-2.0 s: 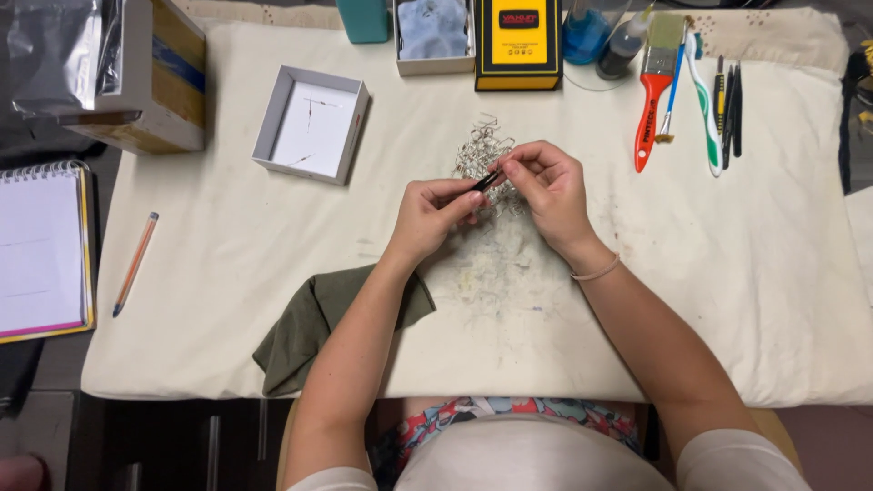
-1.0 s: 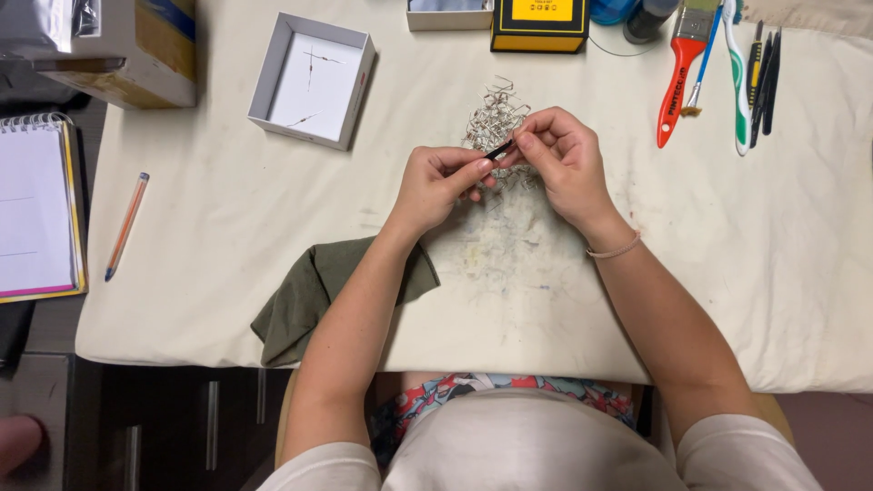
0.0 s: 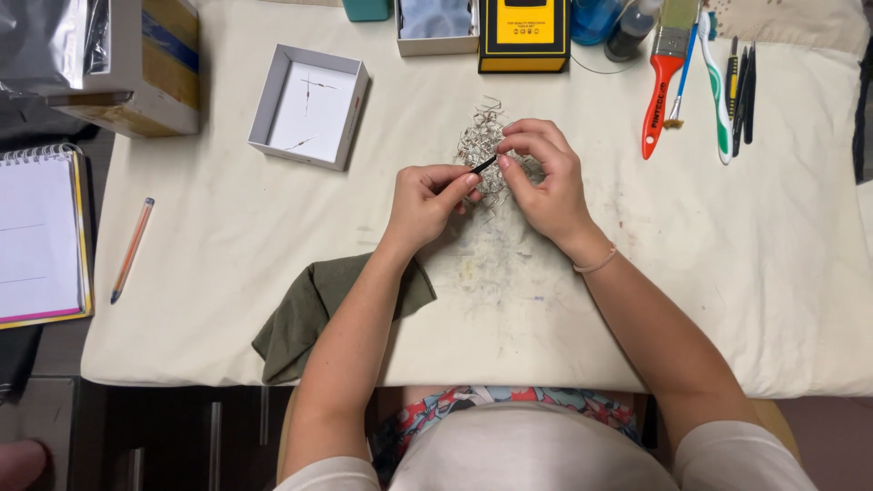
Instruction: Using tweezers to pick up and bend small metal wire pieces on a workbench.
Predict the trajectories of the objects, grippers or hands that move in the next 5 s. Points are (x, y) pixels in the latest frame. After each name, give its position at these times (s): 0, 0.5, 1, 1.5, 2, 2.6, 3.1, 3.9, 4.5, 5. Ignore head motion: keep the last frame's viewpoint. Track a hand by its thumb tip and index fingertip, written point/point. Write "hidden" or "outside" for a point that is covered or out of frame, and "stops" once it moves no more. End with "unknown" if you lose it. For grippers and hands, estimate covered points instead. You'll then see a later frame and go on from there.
black curved tweezers: (477, 168) (476, 167) (467, 169) (460, 166) (477, 179) (477, 181) (476, 178) (478, 176) (462, 161) (466, 188)
small wire-lead component: (498, 154) (497, 157) (495, 162) (517, 160) (492, 168) (492, 171) (489, 168) (502, 163) (515, 138) (500, 165)
left hand: (475, 178)/(477, 172) (473, 177)/(478, 170) (466, 173)/(472, 167) (461, 172)/(464, 164) (472, 186)/(476, 183) (472, 187)/(477, 182) (471, 183)/(459, 201) (471, 188)/(473, 185) (465, 166)/(470, 157) (488, 193)/(486, 185)
right hand: (500, 155)/(499, 147) (496, 159)/(498, 161) (499, 166)/(498, 169) (523, 158)/(523, 157) (498, 169)/(490, 157) (497, 170)/(490, 163) (492, 163)/(499, 168) (513, 147)/(513, 146) (513, 140)/(518, 139) (503, 156)/(505, 152)

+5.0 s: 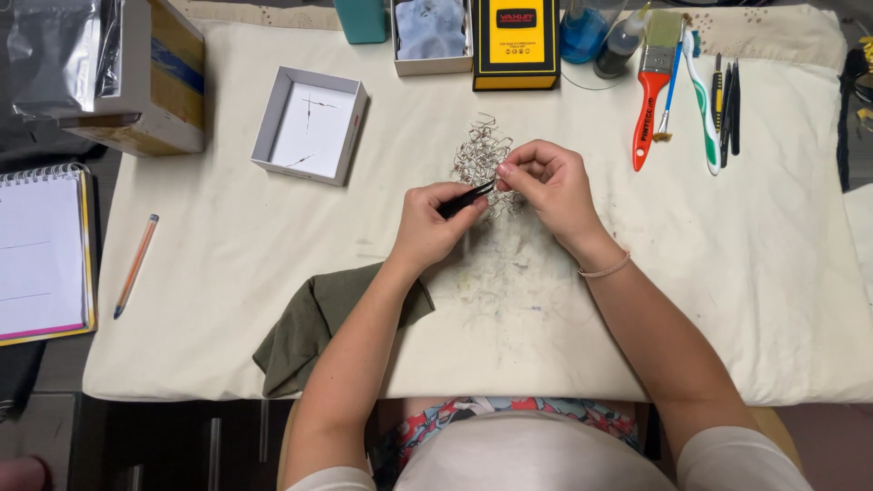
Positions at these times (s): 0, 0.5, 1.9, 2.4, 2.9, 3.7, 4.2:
black curved tweezers: (462, 200) (459, 195) (453, 193) (456, 203) (449, 193) (454, 193) (440, 182)
small wire-lead component: (495, 177) (481, 200) (482, 201) (487, 179) (482, 197) (480, 197) (474, 193)
left hand: (484, 205)/(482, 197) (480, 202)/(480, 207) (476, 199)/(478, 205) (471, 194)/(475, 193) (472, 195)/(475, 199) (476, 197)/(480, 201) (463, 184)/(466, 187)
right hand: (498, 169)/(499, 165) (482, 201)/(486, 190) (484, 200)/(480, 189) (496, 174)/(493, 173) (489, 196)/(490, 184) (480, 195)/(492, 187) (472, 196)/(485, 162)

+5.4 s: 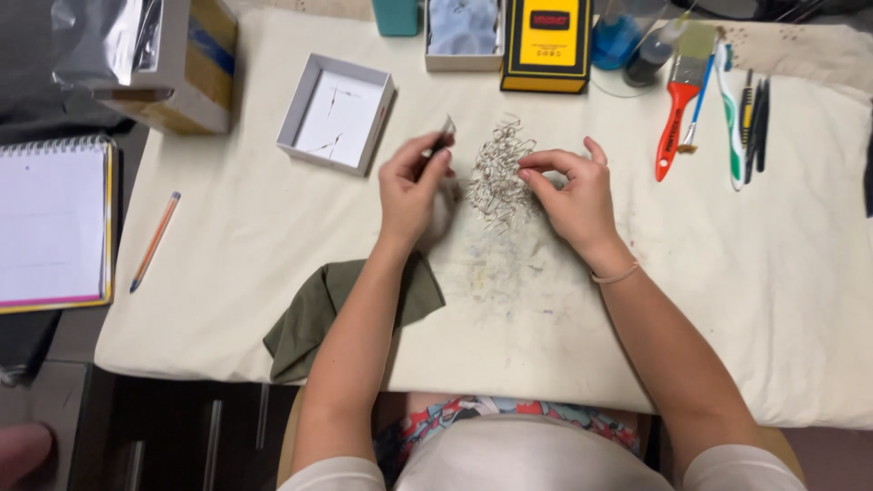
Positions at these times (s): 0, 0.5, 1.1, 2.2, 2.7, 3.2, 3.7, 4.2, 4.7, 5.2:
black curved tweezers: (435, 147) (482, 182) (485, 183) (495, 181) stops
left hand: (447, 152)/(444, 132) (496, 190)/(500, 168) (498, 192)/(502, 172) (502, 191)/(506, 171) (505, 194)/(510, 180) (503, 193)/(511, 185) stops
right hand: (522, 171)/(519, 164) (521, 174)/(515, 165) (513, 177)/(511, 176) (543, 153)/(537, 151) (532, 161)/(529, 160) (530, 161)/(526, 161) (527, 163)/(520, 165) (522, 168)/(516, 171) (525, 166)/(517, 170) (528, 164)/(521, 169)

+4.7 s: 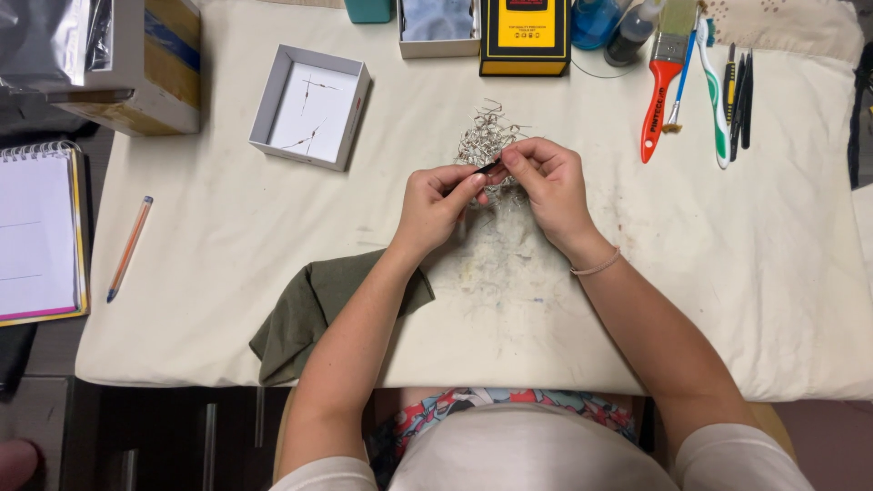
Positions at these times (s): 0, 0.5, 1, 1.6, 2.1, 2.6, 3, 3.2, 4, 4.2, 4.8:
black curved tweezers: (482, 170) (482, 169) (476, 170) (472, 170) (477, 167) (481, 178) (482, 176) (479, 177) (458, 160) (448, 153) (314, 130)
small wire-lead component: (501, 160) (501, 156) (496, 156) (491, 161) (495, 159) (495, 169) (493, 169) (492, 170) (475, 142) (457, 134) (303, 94)
left hand: (481, 177)/(489, 173) (480, 178)/(491, 175) (475, 175)/(483, 172) (472, 175)/(479, 169) (471, 176)/(473, 168) (479, 184)/(482, 176) (479, 182)/(483, 174) (478, 183)/(482, 175) (459, 165)/(466, 160) (448, 159)/(455, 154) (313, 122)/(323, 123)
right hand: (506, 150)/(499, 155) (509, 148)/(503, 153) (500, 154)/(500, 147) (496, 166)/(497, 170) (498, 164)/(497, 154) (498, 168)/(488, 159) (500, 168)/(488, 157) (499, 169)/(486, 159) (520, 153)/(509, 120) (508, 164)/(497, 139) (508, 182)/(493, 163)

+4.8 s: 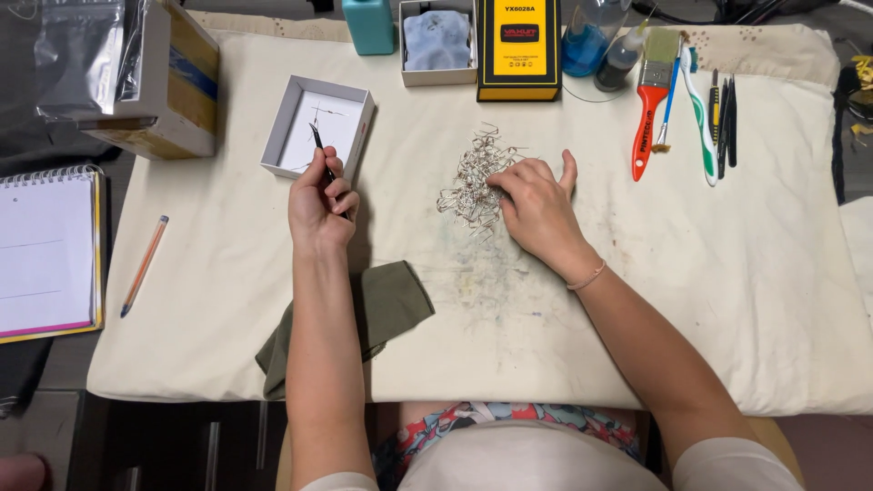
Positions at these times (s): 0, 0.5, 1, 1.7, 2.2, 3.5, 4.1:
black curved tweezers: (322, 155) (329, 171) (334, 168) (460, 196) (462, 201) (479, 194) (474, 194)
small wire-lead component: (312, 124) hidden hidden (321, 161) stops
small wire-lead component: hidden (500, 188) (504, 175) (485, 202) (485, 194) (508, 175) (504, 174)
left hand: (321, 149)/(330, 150) (316, 153)/(335, 150) (326, 158)/(346, 149) (484, 207)/(479, 201) (479, 211)/(477, 209) (484, 201)/(490, 191) (476, 199)/(484, 193)
right hand: (505, 203)/(491, 185) (505, 191)/(500, 190) (507, 180)/(503, 162) (492, 211)/(485, 190) (491, 201)/(490, 179) (516, 167)/(516, 166) (506, 174)/(516, 160)

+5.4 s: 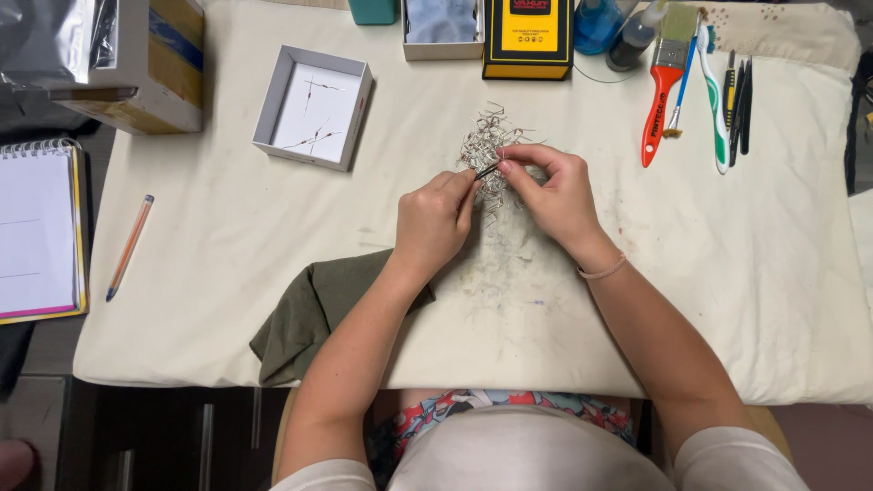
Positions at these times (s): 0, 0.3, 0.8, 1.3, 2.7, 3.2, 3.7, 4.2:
black curved tweezers: (482, 173) (483, 176) (481, 178) (482, 178) (439, 143) (471, 182) stops
small wire-lead component: (499, 162) (501, 164) (500, 166) (500, 166) (324, 131) stops
left hand: (477, 182)/(477, 176) (475, 186)/(476, 179) (474, 187)/(474, 183) (474, 187)/(477, 182) (442, 152)/(449, 145) (478, 187)/(483, 180) stops
right hand: (502, 165)/(498, 153) (507, 165)/(500, 154) (505, 166)/(498, 156) (505, 167)/(498, 154) (519, 156)/(517, 145) (516, 154)/(506, 155) (518, 155)/(507, 160) (510, 158)/(507, 152)

